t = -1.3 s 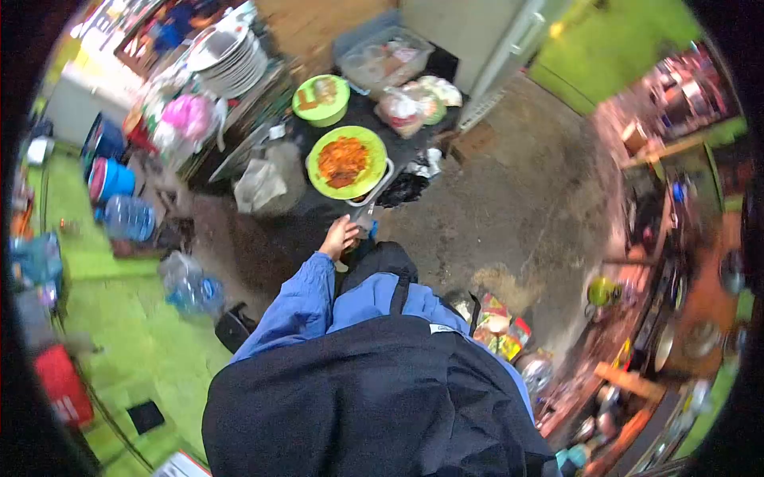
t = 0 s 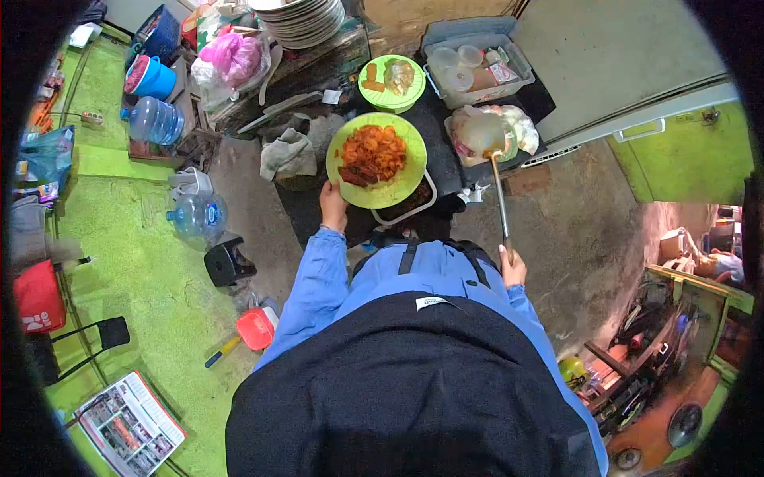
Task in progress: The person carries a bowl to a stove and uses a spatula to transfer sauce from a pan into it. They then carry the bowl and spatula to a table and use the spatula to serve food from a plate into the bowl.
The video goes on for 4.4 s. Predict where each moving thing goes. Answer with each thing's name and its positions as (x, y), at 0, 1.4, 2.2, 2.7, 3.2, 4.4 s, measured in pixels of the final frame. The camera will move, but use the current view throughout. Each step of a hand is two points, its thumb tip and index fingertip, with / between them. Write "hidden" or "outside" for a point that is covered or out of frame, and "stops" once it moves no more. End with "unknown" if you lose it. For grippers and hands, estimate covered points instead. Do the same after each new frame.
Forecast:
green plate of food: (376, 160) (623, 367) (663, 383) (658, 407) (643, 428) (642, 432)
long metal spatula: (498, 185) (612, 429) (623, 419) (623, 427) (616, 447) (625, 453)
left hand: (333, 177)/(340, 176) (641, 334)/(634, 346) (682, 363)/(672, 374) (673, 394)/(664, 402) (658, 417)/(650, 423) (651, 424)/(643, 430)
right hand: (499, 246)/(502, 255) (595, 404)/(592, 397) (610, 439)/(601, 444) (615, 447)/(609, 452) (607, 465)/(601, 469) (626, 465)/(621, 467)

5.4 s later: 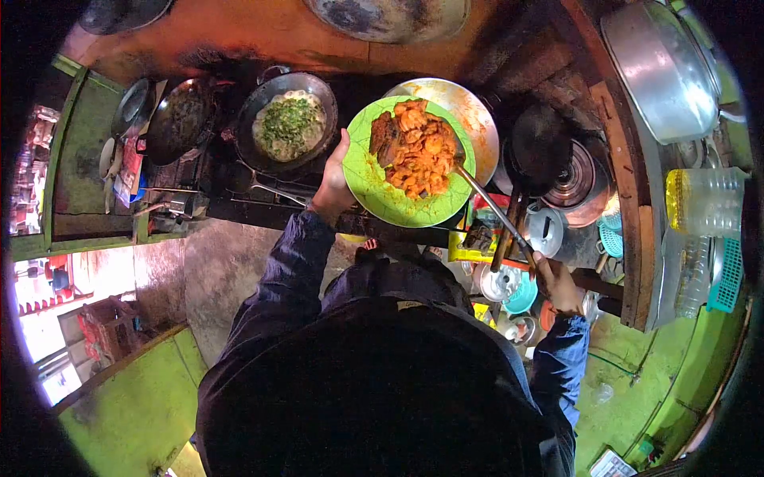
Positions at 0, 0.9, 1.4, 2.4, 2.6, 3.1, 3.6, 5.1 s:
long metal spatula: (483, 197) (510, 161) (489, 194) (472, 183) (480, 176) (477, 197) (478, 205) (463, 195)
left hand: (345, 129)/(381, 126) (331, 135)/(364, 132) (332, 127)/(367, 125) (339, 130)/(373, 129) (344, 131)/(379, 129) (347, 129)/(383, 126) unknown
right hand: (536, 255)/(533, 275) (542, 236)/(549, 240) (550, 271)/(560, 264) (517, 263)/(528, 258) (518, 259)/(530, 255) (528, 280)/(538, 277) (538, 286)/(550, 282) (514, 284)/(527, 279)

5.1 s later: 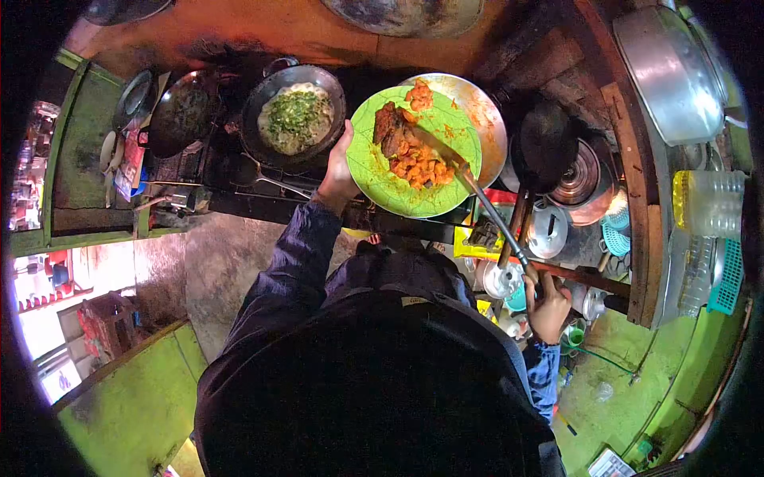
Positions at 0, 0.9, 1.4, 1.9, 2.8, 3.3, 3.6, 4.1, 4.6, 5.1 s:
green plate of food: (413, 151) (414, 150) (424, 154) (425, 162) (412, 159) (421, 172) stops
long metal spatula: (476, 188) (482, 187) (486, 175) (468, 173) (500, 179) (496, 205) (485, 210) (511, 196) (508, 196) (524, 195)
left hand: (347, 119)/(383, 114) (351, 122)/(388, 117) (364, 123)/(399, 121) (365, 126)/(400, 126) (351, 126)/(384, 124) (364, 124)/(401, 127) (366, 133)/(402, 136) (362, 139)/(396, 140) (361, 135)/(395, 135) (356, 134)/(393, 134)
right hand: (527, 278)/(540, 274) (536, 272)/(545, 272) (515, 265)/(524, 273) (500, 257)/(510, 251) (528, 259)/(533, 257) (560, 268)/(562, 269) (549, 262)/(551, 277) (566, 267)/(570, 278) (568, 280)/(580, 274) (584, 284)/(596, 278)

